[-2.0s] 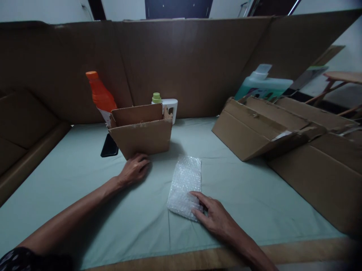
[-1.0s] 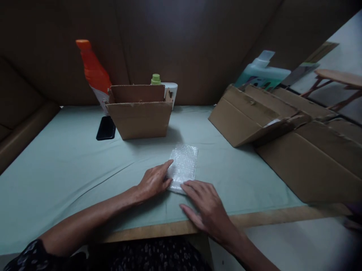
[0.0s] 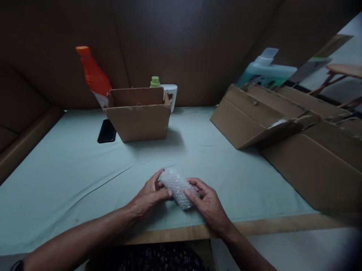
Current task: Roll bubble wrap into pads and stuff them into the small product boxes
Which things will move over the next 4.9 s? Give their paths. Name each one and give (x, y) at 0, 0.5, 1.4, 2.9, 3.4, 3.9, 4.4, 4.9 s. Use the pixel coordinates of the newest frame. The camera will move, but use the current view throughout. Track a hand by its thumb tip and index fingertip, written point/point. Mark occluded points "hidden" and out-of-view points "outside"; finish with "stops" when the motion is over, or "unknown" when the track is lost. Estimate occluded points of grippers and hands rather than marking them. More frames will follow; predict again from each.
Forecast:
cardboard box with reddish packet: (139, 116) (139, 116) (142, 113) (134, 142) (330, 198) (315, 173) stops
folded bubble wrap pad: (177, 187) (186, 177) hidden (124, 133) hidden hidden hidden hidden
left hand: (173, 189)/(167, 169) (145, 148)/(136, 122) (123, 131)/(127, 125) (124, 165)/(116, 147) (158, 181)/(156, 162) (152, 186)/(158, 177) stops
right hand: (185, 187)/(183, 182) (188, 179)/(186, 178) (120, 111)/(119, 112) (165, 168)/(175, 123) (313, 219)/(331, 216) (301, 224)/(315, 217) (252, 109)/(273, 110) (259, 100)/(278, 100)

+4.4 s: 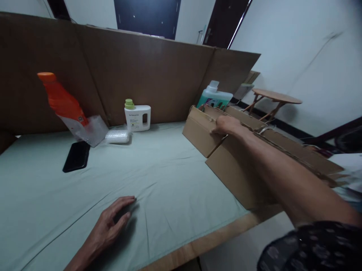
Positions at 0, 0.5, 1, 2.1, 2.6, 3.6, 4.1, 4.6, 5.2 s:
cardboard box with white carton: outside outside outside hidden (56, 218) (99, 186) (114, 175) (93, 173) (82, 176)
white product carton: hidden hidden hidden outside outside outside (58, 174) (70, 132) (70, 132)
bubble wrap strip: (118, 135) (118, 135) (118, 135) (118, 135) (118, 135) (118, 135) (118, 135) (118, 135) (136, 127)
left hand: (128, 211)/(135, 201) (128, 212)/(136, 202) (120, 234)/(130, 217) unknown
right hand: (208, 125)/(222, 125) (211, 119)/(223, 118) (183, 179)/(180, 175) (101, 200)/(95, 190) (117, 227)/(106, 197) unknown

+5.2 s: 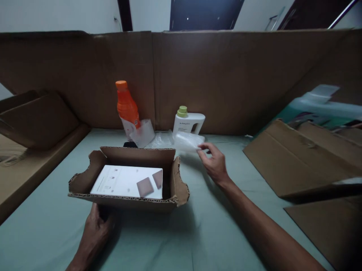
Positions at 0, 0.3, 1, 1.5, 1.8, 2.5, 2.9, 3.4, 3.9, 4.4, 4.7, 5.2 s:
cardboard box with white carton: (129, 182) (137, 174) (157, 156) (165, 155) (164, 149) (146, 153) stops
bubble wrap strip: (188, 142) (210, 185) (205, 185) (222, 180) (222, 180) (210, 181) (211, 223) (193, 198) (183, 214) (187, 206) (190, 213) (189, 209)
bubble wrap strip: (187, 143) (202, 195) (201, 190) (201, 187) (201, 187) (192, 183) (175, 222) (167, 215) (135, 209) (132, 215) (132, 215) (129, 220)
right hand: (195, 152)/(192, 150) (234, 228)/(226, 221) (207, 178)/(202, 167) (188, 170)/(192, 157) (183, 160)/(185, 158) (222, 180)/(222, 172) (229, 211)/(220, 201) (220, 203)/(212, 188) (218, 194)/(215, 188) (201, 160)/(203, 153) (197, 179)/(193, 171) (154, 194)/(153, 193)

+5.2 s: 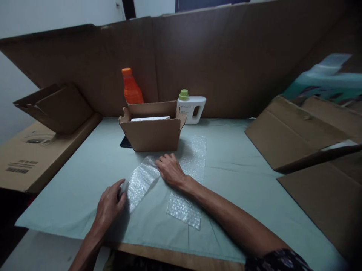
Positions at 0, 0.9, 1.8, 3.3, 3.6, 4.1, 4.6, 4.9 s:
cardboard box with white carton: (153, 128) (153, 128) (153, 128) (153, 128) (153, 128) (155, 129) (152, 175) (151, 177)
bubble wrap strip: (189, 177) (193, 170) (192, 179) (185, 191) (183, 205) (206, 195) (212, 161) (190, 165)
bubble wrap strip: (140, 183) (188, 189) (188, 196) (185, 191) (183, 205) (206, 195) (211, 161) (190, 165)
left hand: (124, 192)/(124, 181) (163, 218)/(179, 201) (177, 218)/(183, 196) (175, 185)/(177, 170) (174, 203)/(180, 195) (141, 129)/(147, 131) (131, 190)/(147, 189) (133, 191)/(146, 189)
right hand: (160, 166)/(159, 166) (194, 223)/(188, 208) (197, 222)/(189, 215) (186, 187)/(187, 178) (190, 204)/(187, 194) (219, 195)/(216, 187) (210, 153)/(213, 150) (181, 150)/(187, 156)

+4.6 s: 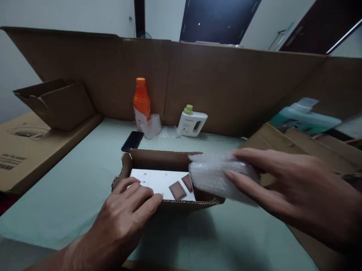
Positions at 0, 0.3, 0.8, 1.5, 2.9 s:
bubble wrap strip: (222, 176) (201, 177) (201, 181) (200, 186) (201, 188)
bubble wrap strip: (222, 176) (201, 177) (201, 181) (200, 186) (201, 188)
left hand: (147, 199)/(162, 198) (149, 199)/(162, 199) (149, 199)/(161, 196) (137, 200)/(151, 191) (145, 201)/(136, 182)
right hand: (223, 168)/(224, 166) (193, 162)/(199, 169) (197, 168)/(197, 170) (197, 175)/(205, 178) (196, 221)/(199, 195)

